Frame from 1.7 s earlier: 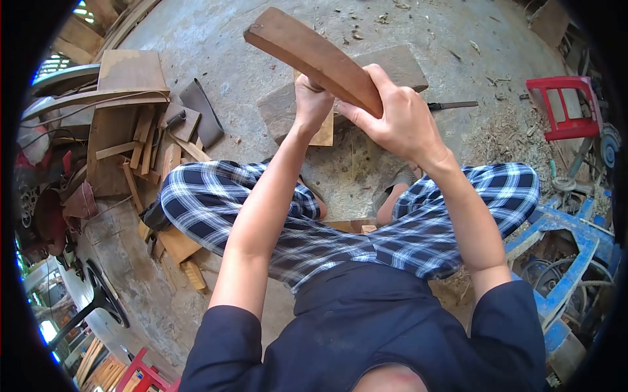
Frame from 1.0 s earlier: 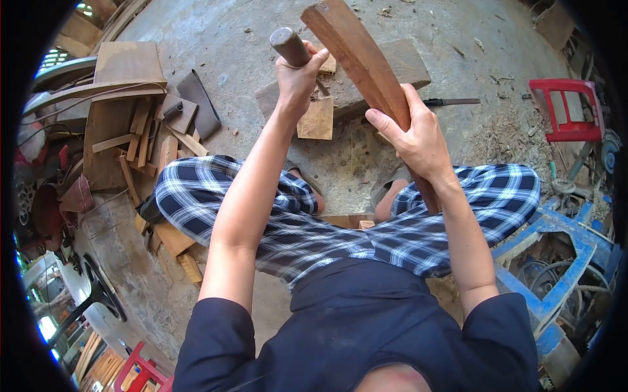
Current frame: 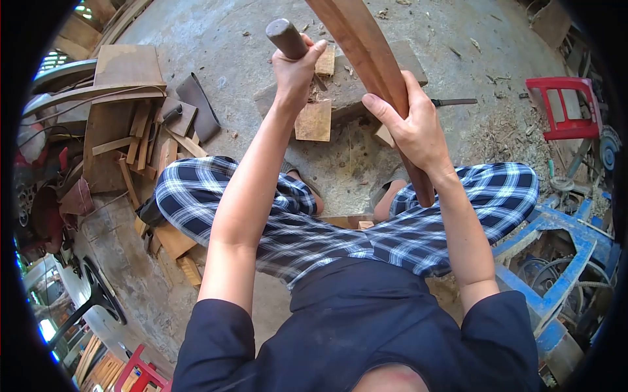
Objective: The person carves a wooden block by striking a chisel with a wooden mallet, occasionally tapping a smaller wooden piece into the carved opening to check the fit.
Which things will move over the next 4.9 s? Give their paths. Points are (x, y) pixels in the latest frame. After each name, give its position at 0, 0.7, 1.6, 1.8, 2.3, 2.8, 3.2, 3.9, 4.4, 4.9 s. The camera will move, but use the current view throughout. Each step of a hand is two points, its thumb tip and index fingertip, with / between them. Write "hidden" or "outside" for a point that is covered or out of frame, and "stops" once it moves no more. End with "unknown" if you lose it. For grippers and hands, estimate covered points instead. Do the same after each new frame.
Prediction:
long reddish wooden mallet: (385, 78) (358, 74) (391, 69) (388, 64) (393, 70) (393, 70) (393, 70) (391, 66) (366, 110) (361, 128)
wooden-handled chisel: (293, 47) hidden (240, 65) (224, 76) (221, 80) (221, 79) (238, 70) (267, 34) (265, 44) (266, 39)
wooden block with round notch: (314, 100) (314, 100) (314, 100) (314, 100) (300, 83) (325, 86) stops
left hand: (324, 42)/(315, 46) (353, 78)/(351, 66) (228, 36)/(224, 46) (201, 52)/(203, 62) (196, 61)/(200, 70) (196, 57)/(200, 67) (231, 41)/(224, 50) (291, 20)/(262, 28) (262, 16)/(254, 21) (287, 22)/(279, 29)
right hand: (366, 99)/(384, 83) (345, 99)/(367, 70) (384, 77)/(401, 67) (387, 85)/(403, 64) (310, 127)/(312, 135) (360, 136)/(347, 111) (376, 114)/(370, 95) (401, 99)/(405, 68) (353, 126)/(357, 127) (356, 136)/(349, 147)

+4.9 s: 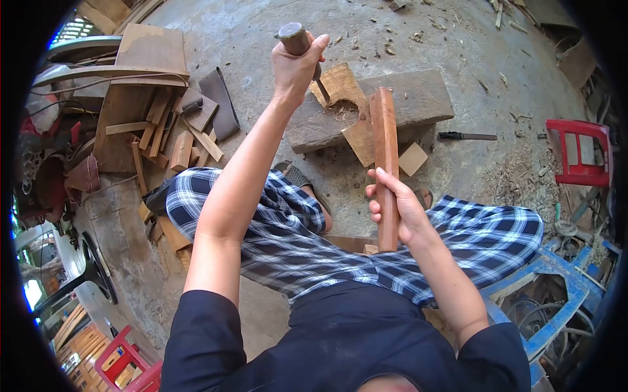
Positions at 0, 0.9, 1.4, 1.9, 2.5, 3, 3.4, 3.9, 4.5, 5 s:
long reddish wooden mallet: (387, 162) (384, 164) (389, 162) (402, 102) (394, 64) (362, 63) (371, 78) (408, 98) (404, 99) (401, 97)
wooden-handled chisel: (304, 53) (312, 53) (323, 57) (312, 57) (318, 58) (322, 61) (319, 61) (331, 56) stops
left hand: (329, 39)/(319, 45) (340, 51)/(331, 53) (349, 60)/(340, 59) (341, 57)/(333, 59) (345, 59)/(336, 61) (347, 63)/(338, 70) (347, 64)/(345, 64) (361, 64)/(348, 58) stops
right hand: (380, 170)/(371, 177) (378, 143)/(372, 150) (377, 140)/(376, 149) (383, 107)/(392, 110) (365, 70)/(379, 70) (330, 86)/(348, 20) (354, 102)/(370, 50) (387, 117)/(410, 81) (385, 115)/(407, 82) (381, 114)/(404, 80)

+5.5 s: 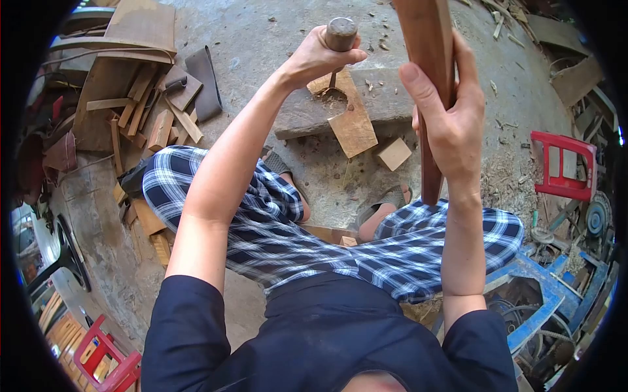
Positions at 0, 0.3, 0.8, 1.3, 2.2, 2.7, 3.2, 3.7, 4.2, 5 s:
long reddish wooden mallet: (434, 69) (396, 64) (394, 68) (405, 105) (430, 80) (419, 81) (442, 58) (387, 55) (398, 72) (395, 115)
wooden-handled chisel: (339, 42) (332, 43) (326, 50) (335, 41) (346, 45) (348, 46) (351, 49) (352, 56) (349, 57) (303, 42)
left hand: (367, 57)/(355, 54) (361, 57)/(354, 55) (356, 59)/(342, 60) (369, 52)/(351, 52) (374, 60)/(362, 54) (374, 61)/(361, 58) (375, 65)/(364, 61) (385, 61)/(384, 52) (375, 71)/(373, 62) (336, 40)/(323, 45)
right hand: (404, 70)/(433, 28) (370, 74)/(400, 25) (362, 78)/(398, 24) (388, 117)/(411, 84) (406, 79)/(425, 48) (393, 83)/(414, 49) (403, 39)/outside (374, 75)/(395, 19) (374, 87)/(403, 36) (377, 123)/(398, 91)

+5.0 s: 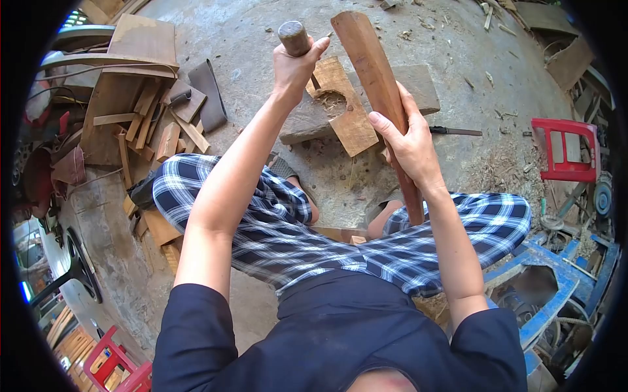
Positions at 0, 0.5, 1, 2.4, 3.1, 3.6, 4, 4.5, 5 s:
long reddish wooden mallet: (390, 106) (385, 108) (344, 57) (370, 90) (339, 54) (354, 82) (365, 140) (371, 142) (369, 143)
wooden-handled chisel: (298, 47) (296, 50) (302, 55) (304, 57) (292, 60) (278, 62) (275, 78) (298, 65) (288, 60)
left hand: (329, 43)/(317, 48) (327, 45)/(315, 51) (331, 48)/(328, 49) (327, 54)/(322, 55) (323, 50)/(313, 41) (303, 54)/(292, 49) (275, 51)/(265, 62) (320, 50)/(310, 63) (309, 42)/(301, 56)
right hand: (372, 114)/(390, 84) (369, 117)/(387, 89) (332, 71)/(346, 18) (350, 96)/(371, 58) (329, 74)/(342, 22) (333, 92)/(352, 50) (357, 143)/(373, 121) (360, 144)/(368, 127) (358, 145)/(371, 127)

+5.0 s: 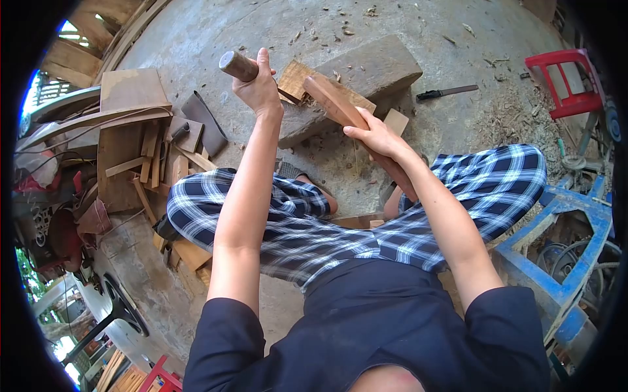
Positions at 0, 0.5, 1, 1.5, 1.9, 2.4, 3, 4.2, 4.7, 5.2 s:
long reddish wooden mallet: (357, 125) (358, 125) (356, 123) (289, 70) (283, 73) (364, 119) stops
left hand: (264, 50)/(261, 65) (258, 50)/(257, 63) (256, 53)/(257, 68) (283, 59)/(284, 53) (257, 66)/(268, 53) (261, 50)/(254, 60) (267, 43)/(262, 54) stops
right hand: (345, 130)/(356, 110) (345, 131)/(357, 109) (341, 125)/(348, 111) (282, 86)/(281, 37) (290, 95)/(285, 51) (347, 120)/(359, 101) (351, 123)/(362, 98) stops

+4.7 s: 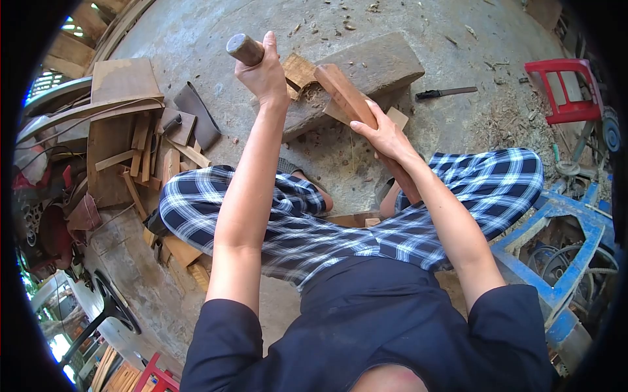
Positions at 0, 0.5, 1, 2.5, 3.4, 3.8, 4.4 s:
long reddish wooden mallet: (366, 118) (366, 118) (349, 39) (355, 99) (338, 74) (294, 25) (272, 29)
wooden-handled chisel: (254, 55) (254, 55) (281, 50) (249, 63) (247, 61) (257, 58) (256, 64)
left hand: (270, 35)/(266, 48) (271, 35)/(266, 48) (302, 34)/(291, 39) (266, 41)/(263, 55) (266, 42)/(260, 50) (287, 42)/(273, 39) (287, 47)/(278, 44)
right hand: (352, 124)/(367, 99) (352, 124)/(365, 98) (313, 45)/outside (342, 107)/(353, 80) (318, 86)/(332, 47) (272, 57)/outside (264, 57)/(258, 7)

